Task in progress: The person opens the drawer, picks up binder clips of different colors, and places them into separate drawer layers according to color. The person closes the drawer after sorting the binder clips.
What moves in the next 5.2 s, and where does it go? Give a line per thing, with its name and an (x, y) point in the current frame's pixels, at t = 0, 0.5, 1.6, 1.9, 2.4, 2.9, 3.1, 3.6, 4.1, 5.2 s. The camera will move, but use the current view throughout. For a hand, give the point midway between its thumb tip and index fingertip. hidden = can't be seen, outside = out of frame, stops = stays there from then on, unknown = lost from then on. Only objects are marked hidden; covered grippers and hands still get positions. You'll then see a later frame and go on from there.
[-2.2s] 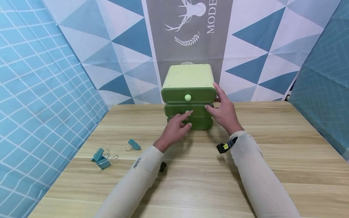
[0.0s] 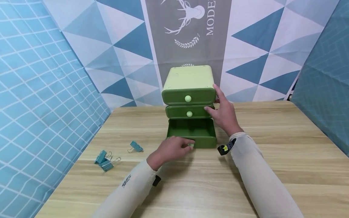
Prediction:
left hand: (191, 147) (189, 156) (173, 161) (167, 159) (155, 153) (143, 150) (138, 148) (130, 143) (129, 145) (130, 148)

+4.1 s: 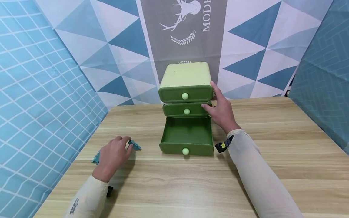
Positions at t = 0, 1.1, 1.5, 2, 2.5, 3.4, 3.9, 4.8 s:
teal binder clip: (135, 146) (135, 146) (135, 145) (137, 142) (140, 136) (175, 130) (192, 136) (201, 139)
left hand: (126, 144) (127, 147) (127, 144) (130, 142) (133, 135) (168, 127) (187, 132) (198, 137)

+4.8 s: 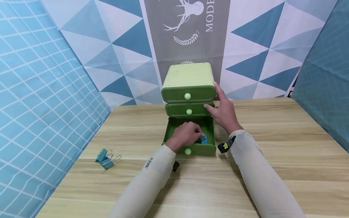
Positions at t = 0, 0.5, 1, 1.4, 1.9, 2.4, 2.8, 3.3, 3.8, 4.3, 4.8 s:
left hand: (201, 137) (202, 136) (197, 133) (191, 132) (181, 133) (169, 136) (160, 141) (144, 148) (121, 154) (111, 157) (109, 160)

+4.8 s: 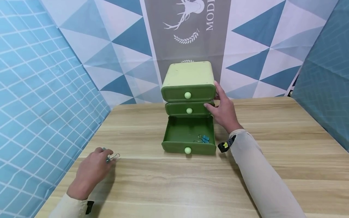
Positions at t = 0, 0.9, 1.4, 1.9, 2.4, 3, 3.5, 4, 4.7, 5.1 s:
teal binder clip: (109, 159) (114, 161) (120, 160) (126, 156) (136, 151) (148, 145) (158, 140) (171, 134) (188, 137) (193, 138)
left hand: (109, 159) (110, 161) (114, 158) (120, 153) (129, 148) (141, 143) (150, 138) (164, 132) (184, 133) (189, 135)

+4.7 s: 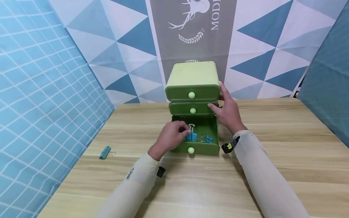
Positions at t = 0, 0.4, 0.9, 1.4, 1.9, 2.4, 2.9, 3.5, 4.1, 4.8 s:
left hand: (187, 133) (192, 135) (193, 137) (192, 136) (188, 133) (180, 133) (170, 137) (153, 141) (128, 147) (100, 151)

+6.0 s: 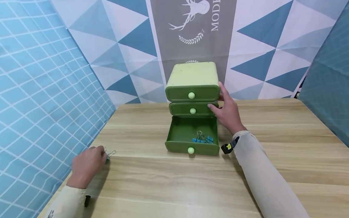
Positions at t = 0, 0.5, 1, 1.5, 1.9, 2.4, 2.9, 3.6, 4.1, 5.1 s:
teal binder clip: (107, 156) (109, 153) (116, 146) (137, 137) (167, 131) (182, 132) (188, 133) (192, 135) (190, 138) (190, 139)
left hand: (96, 158) (99, 155) (104, 150) (129, 139) (157, 130) (174, 131) (181, 131) (184, 132) (183, 132) (184, 143)

